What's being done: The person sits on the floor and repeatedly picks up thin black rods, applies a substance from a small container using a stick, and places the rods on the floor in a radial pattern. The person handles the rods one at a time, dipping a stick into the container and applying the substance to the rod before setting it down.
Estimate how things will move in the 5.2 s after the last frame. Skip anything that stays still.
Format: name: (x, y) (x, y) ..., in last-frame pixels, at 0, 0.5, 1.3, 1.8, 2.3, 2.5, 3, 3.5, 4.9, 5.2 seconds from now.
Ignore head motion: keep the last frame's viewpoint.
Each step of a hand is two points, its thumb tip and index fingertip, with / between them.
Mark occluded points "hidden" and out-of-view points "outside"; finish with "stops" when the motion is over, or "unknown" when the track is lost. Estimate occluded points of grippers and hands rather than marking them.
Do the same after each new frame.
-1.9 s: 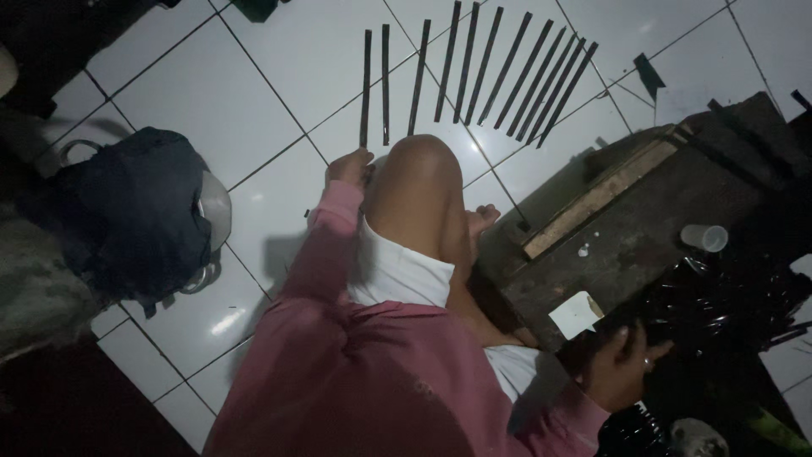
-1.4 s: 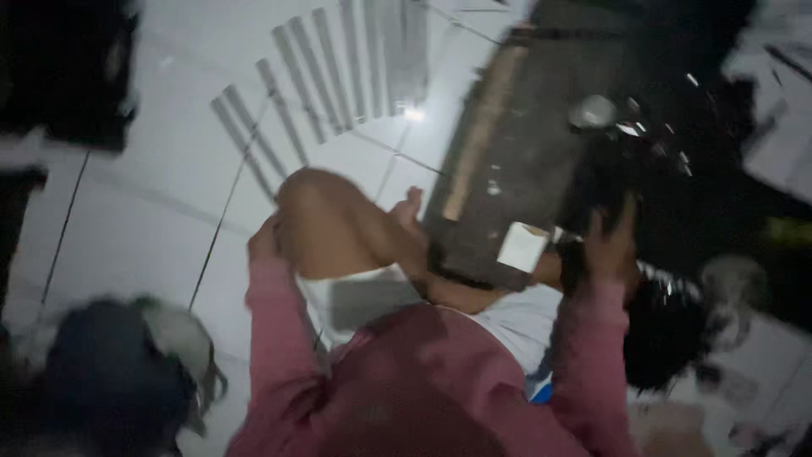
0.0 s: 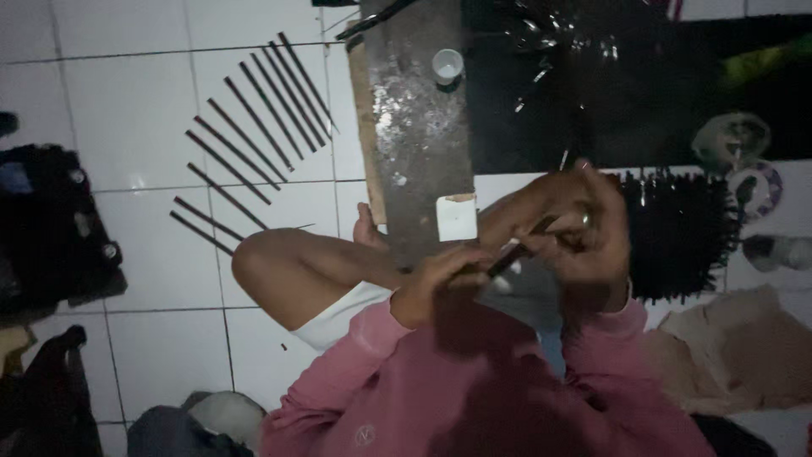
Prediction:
thin black strip: (514, 251) (438, 200) (441, 194) (439, 194) (441, 196) (442, 192) (448, 187) (455, 184) (220, 192) (234, 195)
left hand: (475, 285)/(483, 251) (404, 276)/(410, 259) (396, 285)/(400, 271) (393, 285)/(400, 277) (395, 283)/(404, 281) (393, 284)/(405, 287) (396, 288)/(412, 295) (401, 293)/(417, 295) (223, 252)/(231, 246) (243, 253)/(251, 253)
right hand: (523, 230)/(583, 162) (446, 139)/(462, 85) (437, 103)/(448, 78) (485, 107)/(473, 120) (467, 148)/(459, 141) (452, 179)/(444, 170) (425, 279)/(408, 263) (423, 305)/(407, 287) (467, 213)/(481, 193) (440, 214)/(460, 188)

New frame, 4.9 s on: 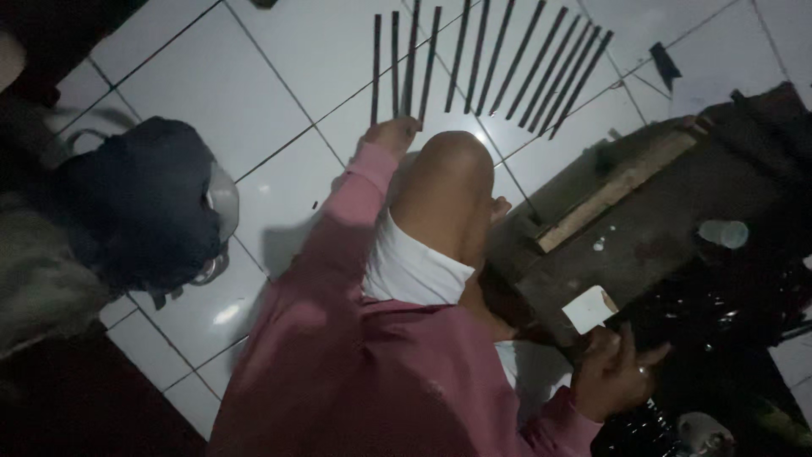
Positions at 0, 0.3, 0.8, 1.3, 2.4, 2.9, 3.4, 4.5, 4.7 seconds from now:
thin black strip: (411, 58) (414, 72) (429, 85) stops
thin black strip: hidden hidden hidden hidden hidden (627, 311) (613, 302) (604, 308) (612, 313)
left hand: (419, 125)/(419, 125) (423, 140)/(418, 143) (407, 106)/(403, 121) (548, 156)/(543, 171) (638, 306)/(645, 290) (554, 287)/(561, 278) (532, 306)/(538, 298) (523, 321)/(525, 308) (524, 323)/(527, 311)
right hand: (620, 333)/(627, 327) (620, 319)/(633, 314) (760, 299)/outside (803, 259)/outside (731, 356)/outside (685, 334)/(737, 307) (737, 287)/(778, 278) (806, 343)/(772, 327) (692, 331)/(682, 315)

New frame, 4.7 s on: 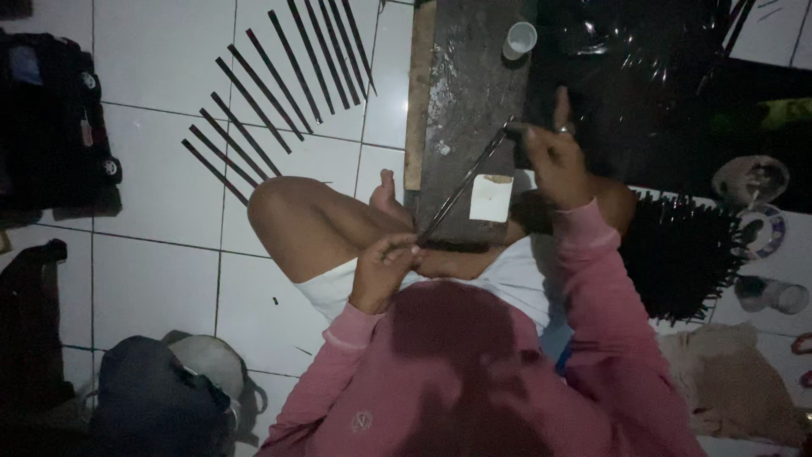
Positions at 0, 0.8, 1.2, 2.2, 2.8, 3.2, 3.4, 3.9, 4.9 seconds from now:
thin black strip: (467, 180) (472, 183) (477, 182) (479, 173) (466, 183) (160, 164) (162, 174) (206, 196) (243, 161)
left hand: (415, 252)/(416, 239) (416, 253)/(421, 251) (420, 255)/(428, 250) (423, 256)/(429, 253) (406, 254)/(412, 248) (175, 219)/(177, 211) (181, 211)/(188, 206) (249, 228)/(255, 231) (265, 188)/(264, 180)
right hand: (530, 133)/(518, 127) (482, 205)/(473, 191) (463, 235)/(454, 215) (448, 252)/(439, 235) (548, 135)/(545, 110) (562, 151)/(569, 131) (556, 156)/(564, 137) (556, 161)/(559, 142) (596, 79)/(626, 31)

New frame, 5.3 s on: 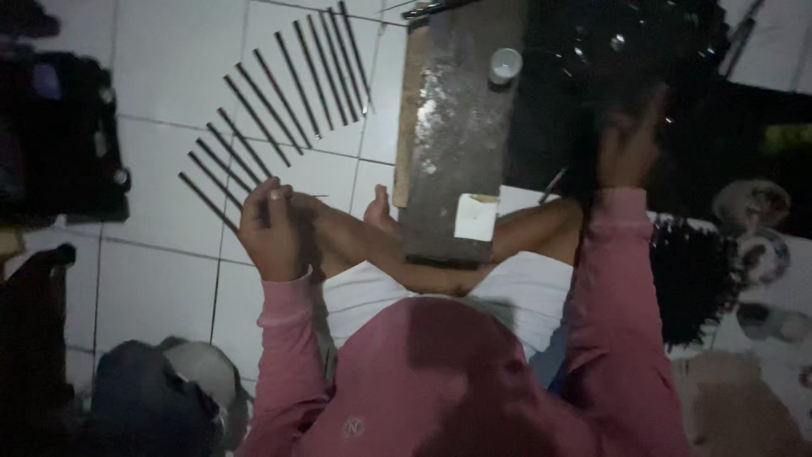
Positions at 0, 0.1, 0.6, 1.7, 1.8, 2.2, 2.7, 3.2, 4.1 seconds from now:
left hand: (274, 191)/(274, 180) (297, 195)/(299, 186) (355, 209)/(356, 191) (421, 252)/(428, 258) (420, 252)/(425, 259) (415, 255)/(416, 254) (411, 259)/(414, 258) stops
right hand: (611, 129)/(658, 88) (598, 137)/(640, 95) (647, 155)/(723, 137) (480, 145)/(505, 96) (486, 132)/(507, 88) (494, 90)/(501, 73) (493, 87)/(518, 66) (510, 143)/(496, 140) (493, 156)/(485, 142)

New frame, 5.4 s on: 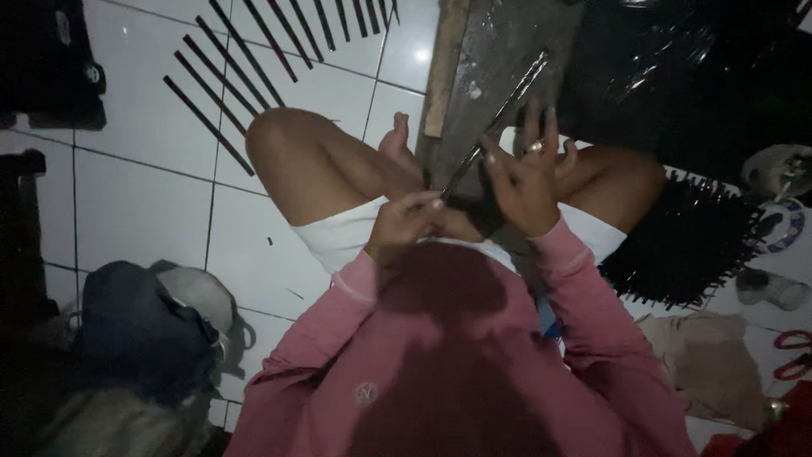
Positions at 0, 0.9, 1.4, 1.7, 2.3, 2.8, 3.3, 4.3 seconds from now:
thin black strip: (496, 123) (498, 122) (499, 116) (472, 123) (348, 56) (260, 7) (269, 3) (261, 28)
left hand: (436, 207)/(442, 199) (427, 200)/(447, 201) (432, 204)/(444, 198) (402, 188)/(413, 177) outside (272, 58)/(275, 56) (269, 62)/(274, 74) (230, 102)/(228, 102)
right hand: (487, 165)/(478, 145) (451, 214)/(443, 195) (455, 212)/(448, 199) (533, 181)/(520, 173) (561, 146)/(566, 130) (541, 125)/(533, 127) (536, 122)/(536, 117) (609, 107)/(649, 75)

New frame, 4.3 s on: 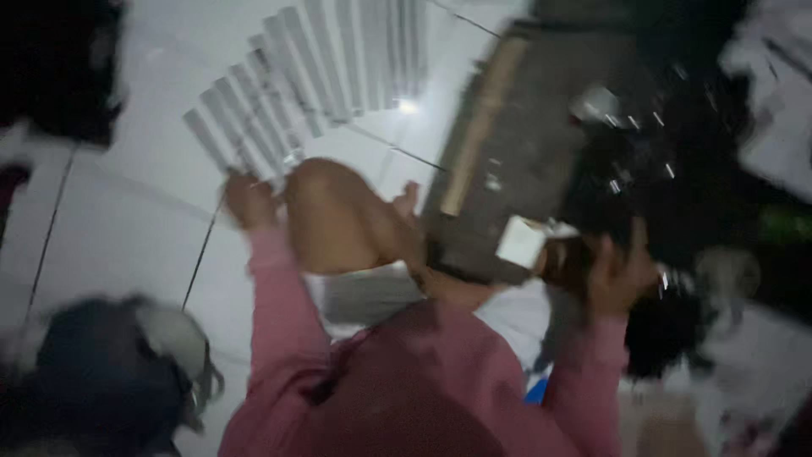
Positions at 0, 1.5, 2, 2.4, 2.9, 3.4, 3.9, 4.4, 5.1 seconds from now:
thin black strip: hidden hidden (569, 296) (494, 243) (482, 239) (480, 253) (499, 263) (532, 224) (523, 218)
left hand: (264, 174)/(261, 174) (483, 226)/(474, 238) (562, 302)/(564, 281) (484, 256)/(495, 231) (482, 252)/(485, 230) (490, 252)/(487, 243) (513, 252)/(513, 245) (483, 266)/(482, 262) (470, 278)/(476, 266)
right hand: (605, 237)/(637, 219) (693, 263)/(779, 243) (617, 294)/(657, 270) (571, 208)/(603, 171) (557, 211)/(586, 174) (582, 199)/(621, 166) (592, 219)/(658, 180) (584, 181)/(640, 143) (584, 135)/(599, 120)

